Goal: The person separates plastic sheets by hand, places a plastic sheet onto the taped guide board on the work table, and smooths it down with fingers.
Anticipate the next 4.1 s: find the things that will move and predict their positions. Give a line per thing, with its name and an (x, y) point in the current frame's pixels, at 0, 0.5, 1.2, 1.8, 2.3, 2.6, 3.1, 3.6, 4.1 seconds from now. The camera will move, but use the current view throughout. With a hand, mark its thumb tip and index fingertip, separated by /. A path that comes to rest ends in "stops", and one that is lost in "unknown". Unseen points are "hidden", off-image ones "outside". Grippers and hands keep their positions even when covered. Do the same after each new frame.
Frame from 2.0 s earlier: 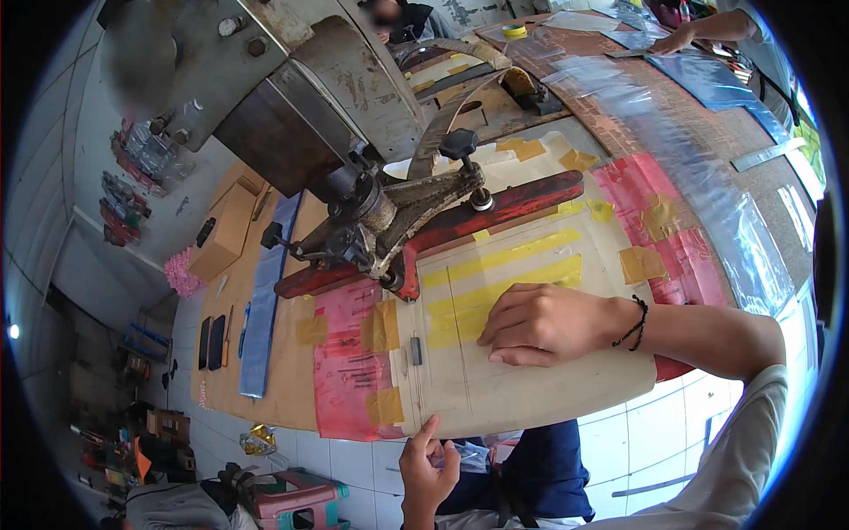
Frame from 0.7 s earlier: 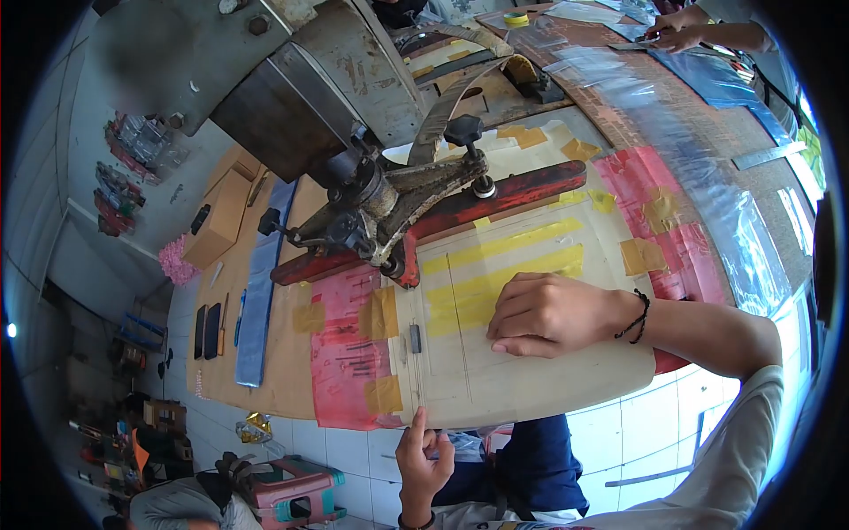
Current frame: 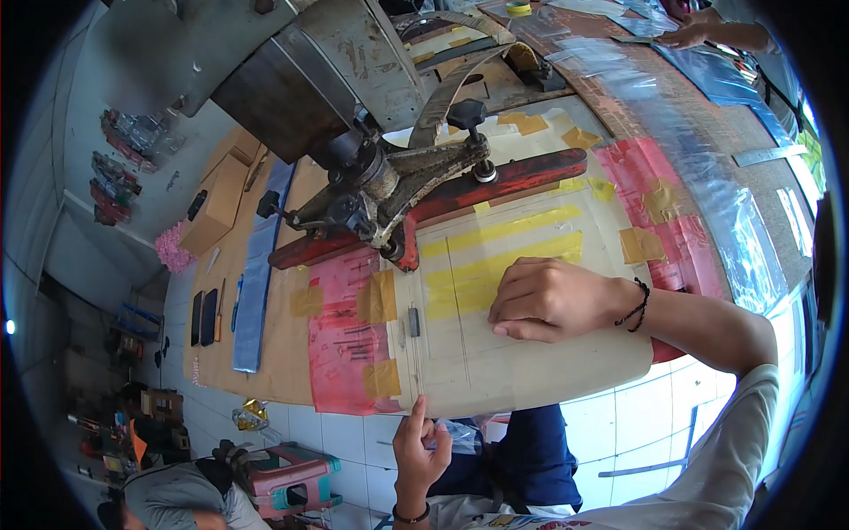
left hand: (440, 425)/(414, 392) (441, 428)/(422, 391) (439, 422)/(431, 388) (433, 427)/(431, 393) (432, 424)/(431, 392) (431, 423)/(432, 391) (433, 426)/(434, 392) (427, 439)/(429, 407) (479, 386)/(479, 365)
right hand: (503, 334)/(507, 321) (506, 341)/(498, 325) (503, 331)/(484, 309) (496, 319)/(478, 286) (537, 176)/(539, 145) (538, 174)/(541, 142) (510, 254)/(494, 226) (495, 376)/(483, 365) (493, 283)/(490, 241)

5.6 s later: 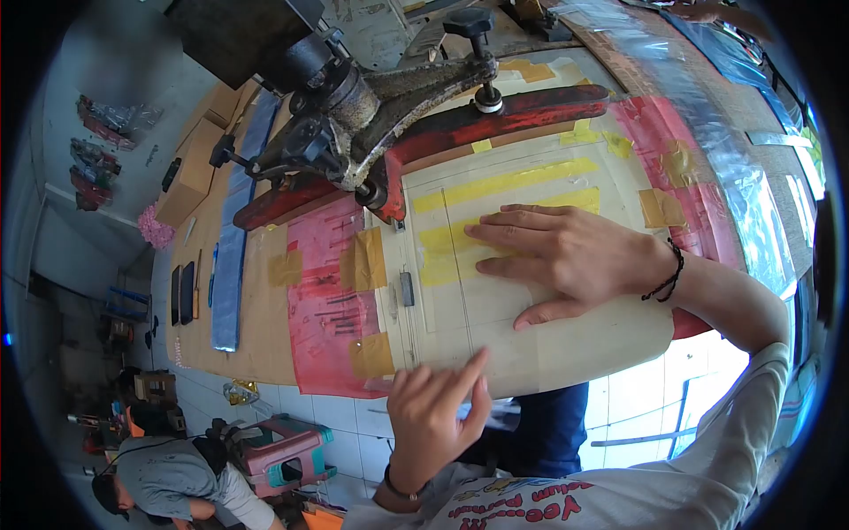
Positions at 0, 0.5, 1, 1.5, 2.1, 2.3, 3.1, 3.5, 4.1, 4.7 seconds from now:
clear plastic sheet: (512, 272) (512, 276) (516, 273) (515, 269) (516, 272) (514, 272) (520, 265) (527, 263) (526, 263) (518, 264)
left hand: (476, 379)/(482, 347) (491, 396)/(466, 360) (486, 406)/(454, 357) (486, 398)/(454, 351) (476, 396)/(447, 356) (478, 405)/(452, 370) (480, 384)/(432, 340) (472, 381)/(423, 337) (471, 380)/(423, 335) (481, 381)/(425, 336)
right hand: (522, 325)/(495, 257) (513, 326)/(484, 283) (510, 313)/(488, 272) (503, 331)/(481, 294) (502, 347)/(483, 301) (502, 350)/(483, 304) (507, 354)/(485, 293) (502, 339)/(479, 289) (506, 327)/(496, 298) (513, 329)/(491, 298)

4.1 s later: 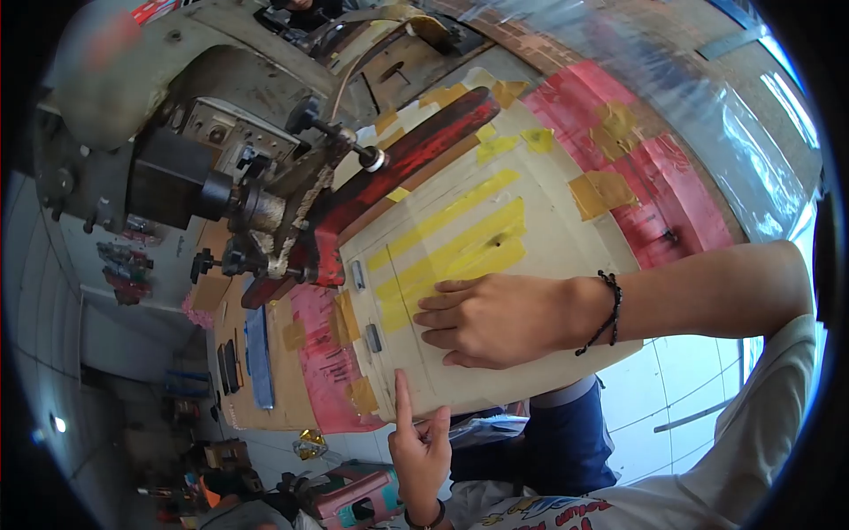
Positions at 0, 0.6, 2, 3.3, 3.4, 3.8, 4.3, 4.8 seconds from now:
clear plastic sheet: (471, 291) (458, 296) stops

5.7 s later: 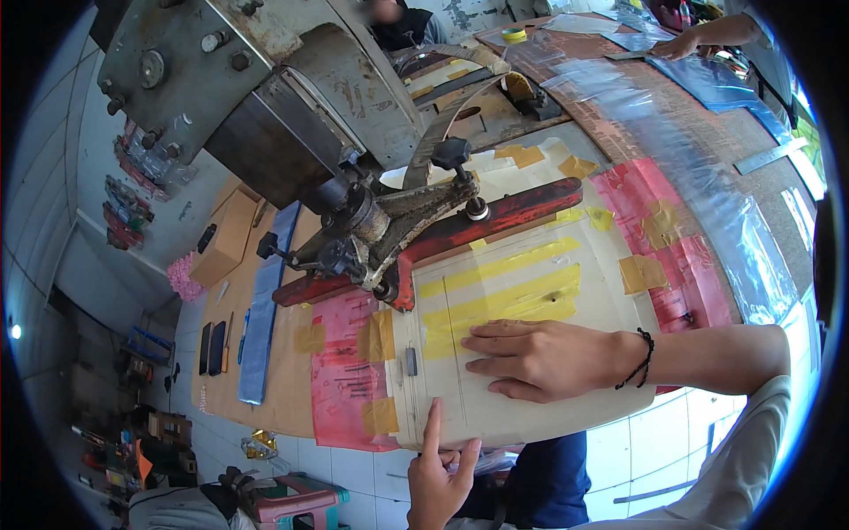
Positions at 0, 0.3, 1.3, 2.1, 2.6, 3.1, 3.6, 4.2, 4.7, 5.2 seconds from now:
left hand: (480, 443)/(433, 404) (482, 448)/(437, 406) (475, 450)/(419, 448) (454, 420)/(417, 437) stops

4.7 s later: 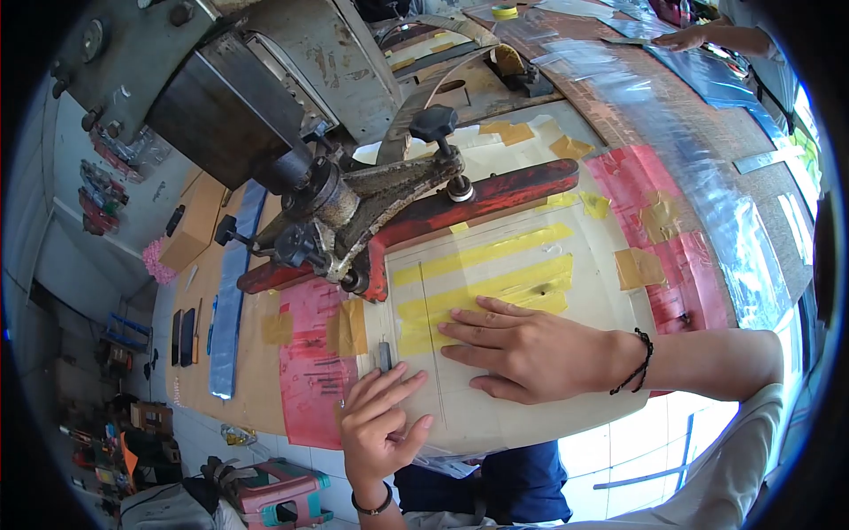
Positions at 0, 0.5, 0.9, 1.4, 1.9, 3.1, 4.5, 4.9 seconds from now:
left hand: (430, 414)/(390, 439) (428, 417)/(390, 438) (430, 416)/(391, 438) (430, 416)/(391, 438) (430, 416)/(392, 438) (416, 413)/(391, 438) stops

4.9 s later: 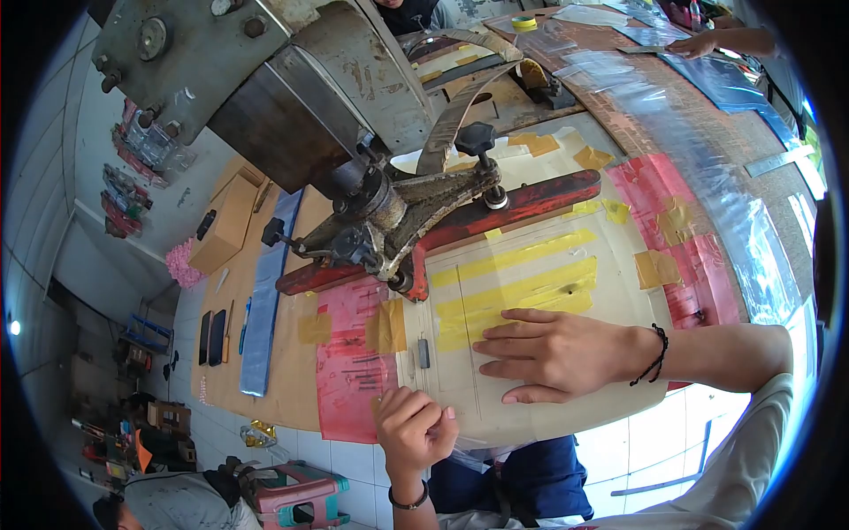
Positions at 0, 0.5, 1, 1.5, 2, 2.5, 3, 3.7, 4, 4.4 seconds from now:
left hand: (450, 409)/(433, 424) (453, 409)/(438, 422) (453, 406)/(435, 426) (454, 407)/(436, 426) (455, 407)/(437, 426) (454, 406)/(437, 426) (456, 406)/(438, 426) (454, 406)/(460, 384) stops
right hand: (509, 403)/(491, 367) (510, 400)/(496, 368) (512, 397)/(497, 368) (513, 395)/(498, 368) (513, 395)/(498, 368) (513, 393)/(497, 369) (514, 391)/(497, 370) (512, 387)/(495, 369) (511, 386)/(493, 368) (501, 370)/(475, 332)

